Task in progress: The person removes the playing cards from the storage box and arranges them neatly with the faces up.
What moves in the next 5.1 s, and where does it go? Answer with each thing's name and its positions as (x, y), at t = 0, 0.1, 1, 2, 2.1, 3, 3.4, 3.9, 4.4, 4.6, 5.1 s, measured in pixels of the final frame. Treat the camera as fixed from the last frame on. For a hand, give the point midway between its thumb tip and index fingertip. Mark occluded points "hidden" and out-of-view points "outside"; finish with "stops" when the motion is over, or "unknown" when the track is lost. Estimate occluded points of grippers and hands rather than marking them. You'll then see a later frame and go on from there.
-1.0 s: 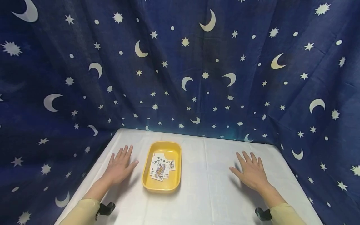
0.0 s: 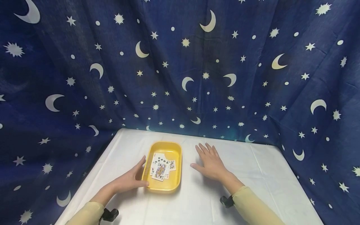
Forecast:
queen of spades playing card: (160, 171) (160, 171) (160, 171) (160, 171) (160, 171) (164, 164) (180, 151) (197, 147) (202, 152) (201, 154) (198, 160)
right hand: (194, 155) (190, 156) (163, 170) (163, 173) (163, 174) (166, 165) (182, 152) (200, 149) (205, 154) (205, 155) (202, 162)

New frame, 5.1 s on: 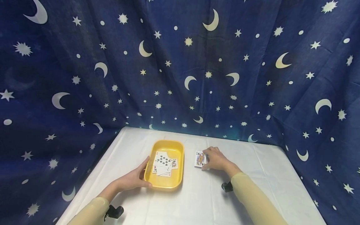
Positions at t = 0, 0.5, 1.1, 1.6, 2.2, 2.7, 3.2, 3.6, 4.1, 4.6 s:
right hand: (204, 161) (202, 163) (201, 163) (202, 164) (202, 164) (202, 163) (202, 162) (195, 153) (177, 154) (166, 166)

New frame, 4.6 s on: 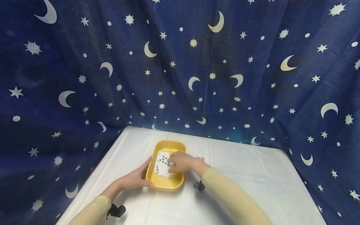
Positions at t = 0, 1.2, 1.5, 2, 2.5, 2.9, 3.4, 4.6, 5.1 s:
ten of spades playing card: (165, 161) (165, 168) (165, 167) (165, 168) (166, 168) (168, 164) (179, 155) (214, 160) (215, 164)
right hand: (168, 167) (168, 171) (168, 170) (167, 169) (168, 170) (168, 165) (179, 156) (217, 161) (218, 166)

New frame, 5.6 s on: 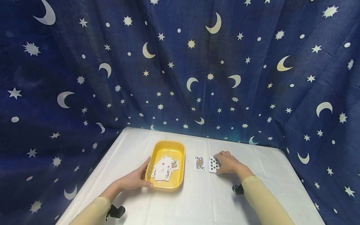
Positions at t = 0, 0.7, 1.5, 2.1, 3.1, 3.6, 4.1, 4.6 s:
right hand: (216, 167) (217, 168) (217, 168) (217, 168) (201, 152) (174, 158) (166, 168) (165, 170)

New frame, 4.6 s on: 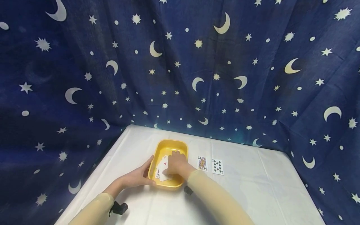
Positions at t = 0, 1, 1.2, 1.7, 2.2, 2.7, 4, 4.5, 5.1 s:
ace of hearts playing card: (165, 164) (167, 166) (168, 165) (171, 161) (184, 157) (204, 156) (234, 167) (234, 169) (235, 169)
right hand: (168, 169) (170, 171) (171, 170) (173, 164) (185, 159) (206, 157) (237, 169) (238, 171) (238, 172)

